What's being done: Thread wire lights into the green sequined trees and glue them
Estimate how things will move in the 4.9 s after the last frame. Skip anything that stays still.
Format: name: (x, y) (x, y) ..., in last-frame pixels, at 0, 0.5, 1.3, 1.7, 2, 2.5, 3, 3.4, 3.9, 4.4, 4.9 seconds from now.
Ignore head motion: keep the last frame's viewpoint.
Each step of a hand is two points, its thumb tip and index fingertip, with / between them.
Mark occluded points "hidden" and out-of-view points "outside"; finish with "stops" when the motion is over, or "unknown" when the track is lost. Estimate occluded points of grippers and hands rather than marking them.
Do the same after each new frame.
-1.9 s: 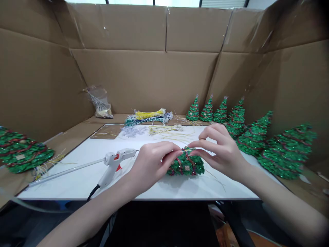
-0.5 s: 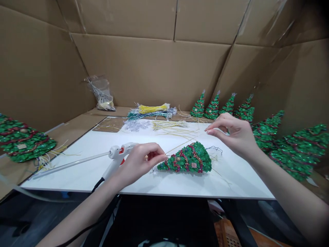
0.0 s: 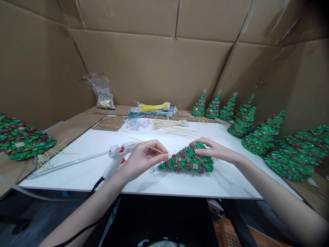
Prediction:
green sequined tree with red garland: (189, 161) (192, 165) (191, 164) (190, 163) (189, 161) (188, 161) (189, 158) (187, 155) stops
yellow and white wire light: (145, 144) (137, 167) (135, 190) (131, 187) (128, 189) (128, 187) (137, 187) (153, 179) (158, 173) (158, 171) (162, 172)
left hand: (170, 156)/(166, 156) (175, 164)/(170, 165) (172, 162)/(167, 165) (168, 159)/(168, 155) (165, 156)/(167, 153) (166, 158)/(167, 156) (173, 157)/(176, 152) (175, 151)/(180, 146) (176, 147)/(182, 140) (176, 146)/(183, 140) (177, 144)/(184, 141)
right hand: (195, 152)/(191, 145) (202, 176)/(194, 149) (201, 183)/(197, 149) (200, 180)/(197, 148) (198, 178)/(197, 149) (203, 175)/(201, 142) (200, 166)/(193, 143) (195, 154)/(193, 144) (195, 148)/(192, 144) (203, 129)/(200, 142) (197, 140)/(205, 157)

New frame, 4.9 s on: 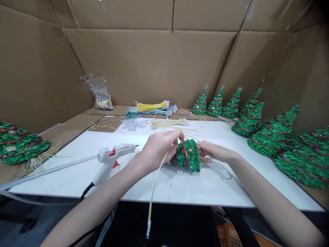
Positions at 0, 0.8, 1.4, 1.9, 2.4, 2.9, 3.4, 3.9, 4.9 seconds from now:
yellow and white wire light: (156, 178) (158, 174) (165, 172) (147, 170) (154, 150) (165, 138) (155, 140) (154, 139) (154, 156)
left hand: (173, 146)/(181, 143) (174, 146)/(181, 139) (175, 146)/(182, 142) (172, 146)/(179, 143) (176, 147)/(180, 142) (177, 145)/(183, 139) (178, 145)/(180, 139) (180, 144)/(181, 140) (175, 147)/(176, 148)
right hand: (196, 142)/(205, 160) (200, 137)/(196, 159) (195, 142)/(191, 156) (195, 142)/(190, 156) (196, 142)/(187, 156) (196, 142)/(192, 157) (198, 149)/(195, 154) (187, 158)/(195, 160) (188, 158)/(190, 160)

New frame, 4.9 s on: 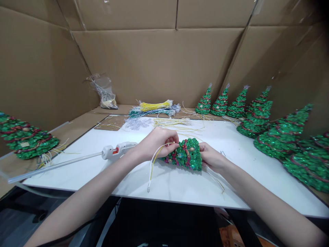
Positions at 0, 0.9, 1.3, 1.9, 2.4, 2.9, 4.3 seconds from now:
yellow and white wire light: (156, 154) (160, 157) (157, 158) (161, 158) (162, 142) (155, 141) (164, 129)
left hand: (176, 146)/(177, 147) (178, 145)/(177, 148) (174, 145)/(175, 148) (177, 145)/(178, 149) (176, 142)/(182, 142) (178, 143)/(180, 141) (177, 140)/(178, 138)
right hand: (189, 158)/(191, 159) (190, 158)/(190, 159) (191, 158)/(195, 160) (192, 159)/(194, 160) (190, 158)/(191, 159) (190, 159)/(194, 160) (190, 157)/(198, 159)

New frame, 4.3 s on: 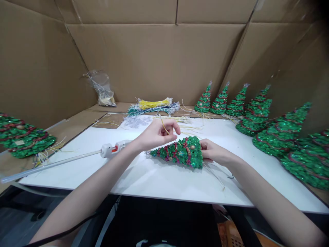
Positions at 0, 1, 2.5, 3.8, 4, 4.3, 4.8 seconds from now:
yellow and white wire light: (164, 127) (170, 133) (173, 142) (174, 142) stops
left hand: (177, 138)/(178, 136) (181, 137)/(181, 135) (176, 139)/(171, 145) (178, 139)/(172, 146) (177, 141)/(171, 147) (173, 141)/(170, 145) (172, 138)/(171, 143)

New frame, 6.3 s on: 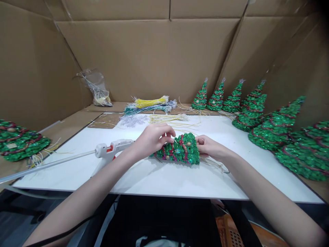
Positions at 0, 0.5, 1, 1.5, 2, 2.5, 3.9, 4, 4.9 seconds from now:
left hand: (173, 139)/(174, 140) (175, 139)/(175, 143) (169, 135)/(174, 144) (175, 136)/(174, 142) (174, 140)/(175, 141) (153, 157)/(155, 149) (155, 151)/(161, 146) (155, 149)/(162, 143) (149, 142)/(161, 141)
right hand: (186, 148)/(190, 153) (186, 149)/(188, 152) (188, 145)/(190, 150) (187, 147)/(189, 151) (188, 148)/(187, 151) (188, 149)/(188, 151) (194, 150)/(195, 151) (193, 148)/(194, 150) (196, 150)/(198, 152)

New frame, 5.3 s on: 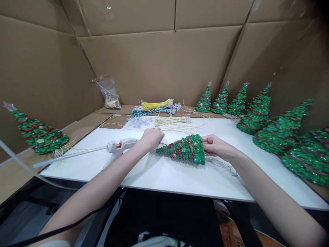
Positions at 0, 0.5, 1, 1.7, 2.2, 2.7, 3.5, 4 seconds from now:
green sequined tree with red garland: (185, 150) (181, 153) (177, 155) (163, 149) stops
white hot glue gun: (117, 148) (117, 148) (118, 150) (114, 149) (123, 148) (128, 145) (131, 147) (130, 148)
left hand: (163, 142)/(161, 138) (126, 172)/(126, 172) (120, 160)/(113, 159) (121, 160)/(126, 154) (130, 157)/(129, 159) (133, 154)/(125, 158) (133, 153)/(124, 160) (131, 156)/(124, 161)
right hand: (198, 151)/(196, 151) (193, 154)/(196, 156) (188, 159)/(189, 161) (168, 152)/(170, 154) (164, 150)/(166, 153) stops

